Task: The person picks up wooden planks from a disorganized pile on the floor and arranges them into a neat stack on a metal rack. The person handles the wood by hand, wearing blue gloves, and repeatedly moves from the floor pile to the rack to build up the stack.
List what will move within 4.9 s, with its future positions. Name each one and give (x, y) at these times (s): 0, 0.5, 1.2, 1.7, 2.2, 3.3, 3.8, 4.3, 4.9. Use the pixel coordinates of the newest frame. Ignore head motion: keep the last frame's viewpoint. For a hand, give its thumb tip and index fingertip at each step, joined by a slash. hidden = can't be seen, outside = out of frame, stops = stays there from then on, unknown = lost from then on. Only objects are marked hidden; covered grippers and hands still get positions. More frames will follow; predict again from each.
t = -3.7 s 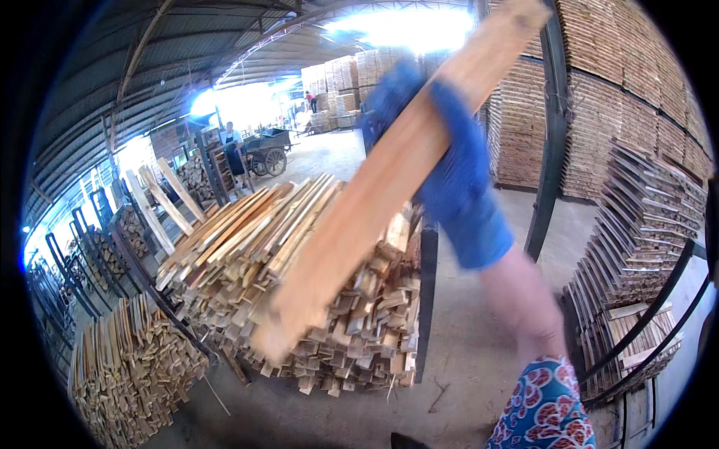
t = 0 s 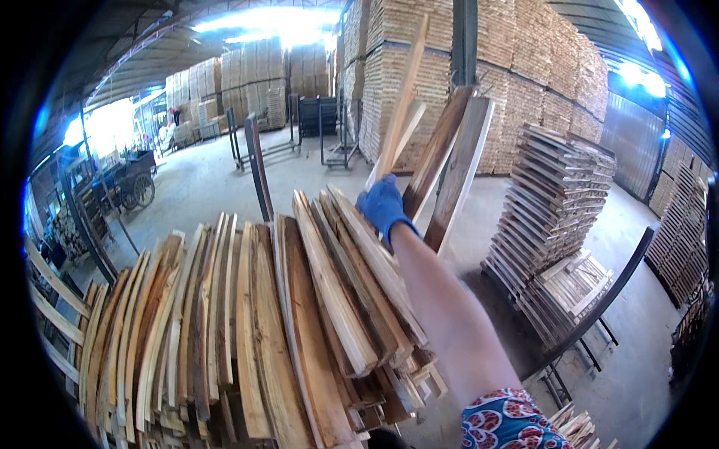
light brown wooden plank: (393, 135) (368, 130) (369, 158) (369, 156) (427, 107) hidden hidden hidden hidden
right hand: (365, 193)/(380, 184) (355, 181)/(354, 178) (378, 194)/(374, 195) (378, 188)/(372, 194) (411, 177)/(391, 165) unknown

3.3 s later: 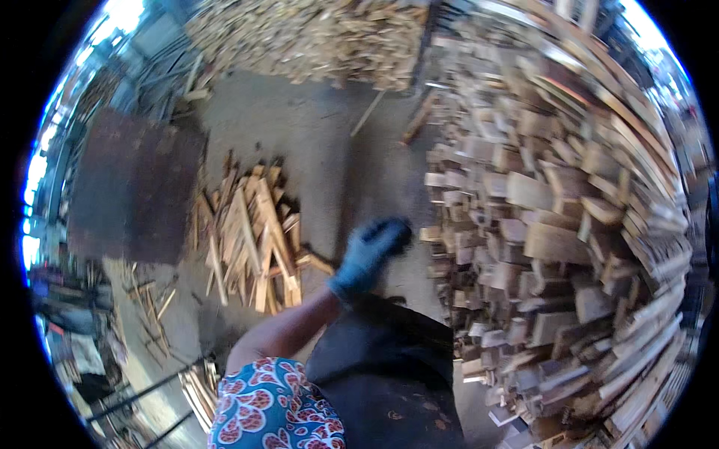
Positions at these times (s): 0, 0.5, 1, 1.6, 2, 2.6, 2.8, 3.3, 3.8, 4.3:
bundle of mixed wooden planks: (267, 230) (267, 230) (267, 230) (275, 246) (283, 251) (277, 253) (278, 253) (281, 256) (281, 273) (324, 272)
left hand: (397, 232)/(404, 225) (271, 321)/(274, 316) (261, 265)/(240, 266) (274, 297)/(259, 282) (245, 269)/(229, 256) (276, 284)/(257, 275) (272, 282)/(250, 269) (274, 284)/(266, 278) (270, 290)/(279, 291) (312, 286)/(324, 291)

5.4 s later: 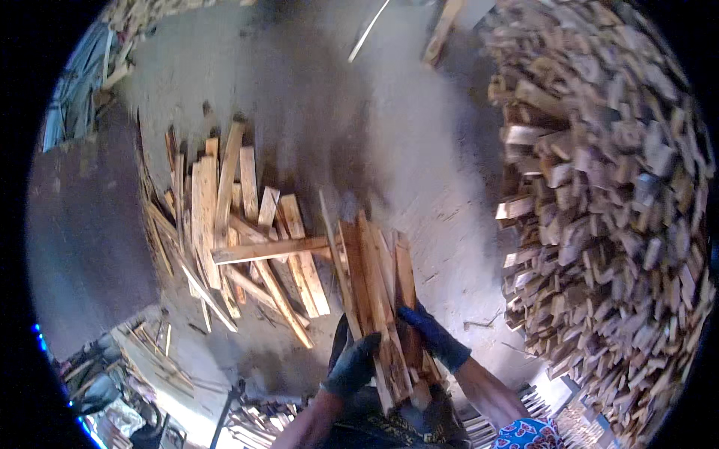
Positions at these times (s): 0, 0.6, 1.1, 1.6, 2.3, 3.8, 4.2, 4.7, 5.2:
bundle of bark-edged wooden planks: (281, 253) (281, 253) (281, 253) (281, 253) (281, 253) (281, 253) (281, 253) (287, 239) (277, 251)
left hand: (374, 336)/(383, 332) outside unknown

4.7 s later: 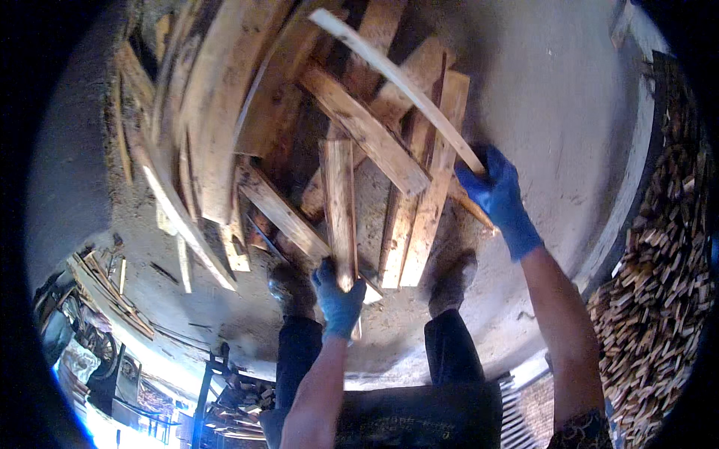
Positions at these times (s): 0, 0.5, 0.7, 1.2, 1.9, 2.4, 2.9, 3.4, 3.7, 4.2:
bundle of bark-edged wooden planks: (399, 152) (381, 172) (434, 225) (519, 267) (415, 172) (424, 191) (397, 167) (426, 172) (433, 197) (460, 393)
left hand: (361, 281)/(326, 260) (333, 282)/(314, 260) (370, 296)/(347, 269) (505, 322)/(472, 269) (393, 224)/(368, 208) (411, 263)/(387, 239) (364, 235)/(330, 178) (421, 237)/(391, 210) (430, 277)/(417, 257) (465, 397)/(447, 364)
right hand: (446, 172)/(460, 143) (383, 179)/(413, 118) (442, 294)/(488, 228) (463, 379)/(506, 332) (428, 231)/(429, 212) (423, 276)/(425, 246) (393, 230)/(394, 202) (441, 237)/(436, 221) (435, 268)/(433, 254) (475, 381)/(459, 349)

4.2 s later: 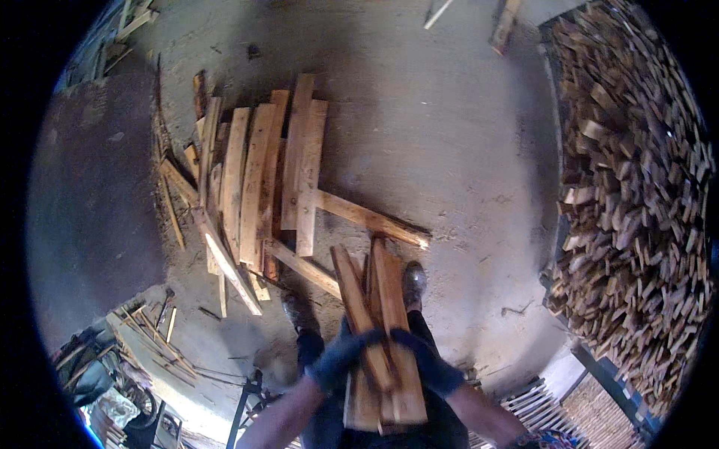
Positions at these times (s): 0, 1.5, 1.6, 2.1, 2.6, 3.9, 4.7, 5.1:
bundle of wide wooden planks: (273, 174) (273, 174) (273, 174) (273, 174) (265, 206) (280, 184) (275, 175) (284, 170)

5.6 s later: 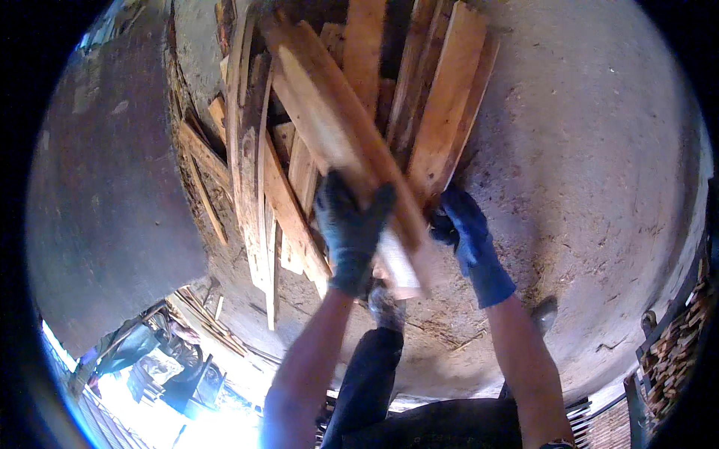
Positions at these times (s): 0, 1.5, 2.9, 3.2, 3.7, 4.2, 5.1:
bundle of wide wooden planks: (376, 135) (466, 185) (452, 194) (484, 252) outside hidden hidden
left hand: (390, 193)/(335, 172) (417, 236)/(408, 212) (408, 243)/(395, 207) (454, 325)/(433, 260) outside/(466, 425) outside/(561, 444) unknown
right hand: (443, 211)/(444, 188) (444, 257)/(447, 224) (445, 272)/(431, 253) (478, 324)/(470, 300) outside/(519, 433) unknown

